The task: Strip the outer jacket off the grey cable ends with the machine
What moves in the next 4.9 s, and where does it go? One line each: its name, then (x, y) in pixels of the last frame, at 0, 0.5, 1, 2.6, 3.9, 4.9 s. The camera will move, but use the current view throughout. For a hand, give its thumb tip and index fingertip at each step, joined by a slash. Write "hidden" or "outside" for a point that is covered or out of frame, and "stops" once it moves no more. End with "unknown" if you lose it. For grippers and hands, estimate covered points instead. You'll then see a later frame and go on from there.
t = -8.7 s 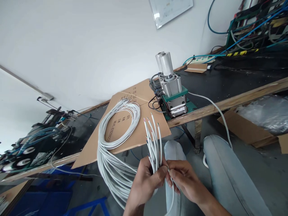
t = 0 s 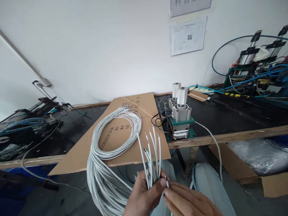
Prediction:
bundle of grey cables: (95, 160) (96, 159) (96, 159) (99, 166) stops
single grey cable: (168, 187) (168, 188) (167, 188) (172, 212) (160, 201) (170, 210)
left hand: (167, 177)/(165, 182) (166, 181)/(164, 183) (167, 180)/(163, 185) (170, 191)/(165, 197) (159, 191)/(159, 207) (166, 183)/(162, 185)

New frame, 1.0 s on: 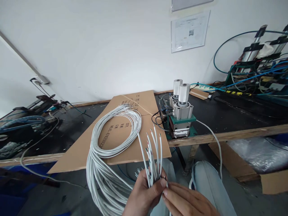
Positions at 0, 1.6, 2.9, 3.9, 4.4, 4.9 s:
bundle of grey cables: (94, 158) (98, 165) stops
single grey cable: (167, 187) (173, 211) (160, 199) (171, 209) outside outside
left hand: (168, 180)/(163, 184) (171, 191)/(166, 196) (159, 189)/(159, 206) (166, 183)/(163, 184) (170, 189)/(167, 195) (171, 194)/(167, 198)

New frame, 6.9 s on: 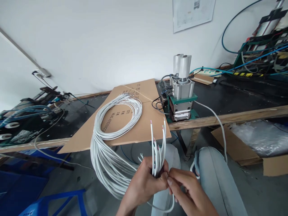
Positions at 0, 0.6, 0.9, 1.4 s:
left hand: (166, 181)/(165, 178) (163, 179)/(166, 177) (162, 182)/(164, 179) (172, 171)/(169, 174)
right hand: (167, 178)/(172, 198) (169, 178)/(169, 195) (170, 178)/(169, 196) (170, 172)/(170, 191)

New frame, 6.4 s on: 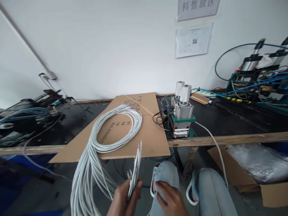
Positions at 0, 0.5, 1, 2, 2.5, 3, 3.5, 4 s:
bundle of grey cables: (91, 150) (86, 153) (88, 153) (91, 153) (93, 152) stops
single grey cable: hidden hidden (163, 183) (159, 213) outside outside (158, 213) (154, 206)
left hand: (144, 180)/(141, 197) (153, 181)/(151, 179) (151, 173)/(152, 178) (157, 185)/(154, 193) (156, 200)/(151, 198) (154, 203)/(152, 200) (160, 186)/(156, 195) (154, 180)/(152, 192)
right hand: (161, 191)/(154, 183) (167, 181)/(161, 178) (162, 179)/(167, 191) (157, 190)/(156, 206) (156, 197)/outside (159, 200)/outside (159, 192)/(159, 212) (156, 189)/(150, 205)

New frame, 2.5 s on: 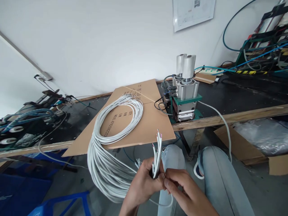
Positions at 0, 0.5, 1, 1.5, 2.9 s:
single grey cable: (171, 200) (175, 202) (167, 192) (163, 186) (186, 139)
left hand: (165, 180)/(160, 180) (163, 183)/(161, 181) (167, 169)/(164, 176) (160, 163)/(160, 174) unknown
right hand: (164, 179)/(168, 195) (167, 181)/(167, 194) (166, 174)/(168, 191) (164, 172)/(160, 185) (193, 128)/(184, 136)

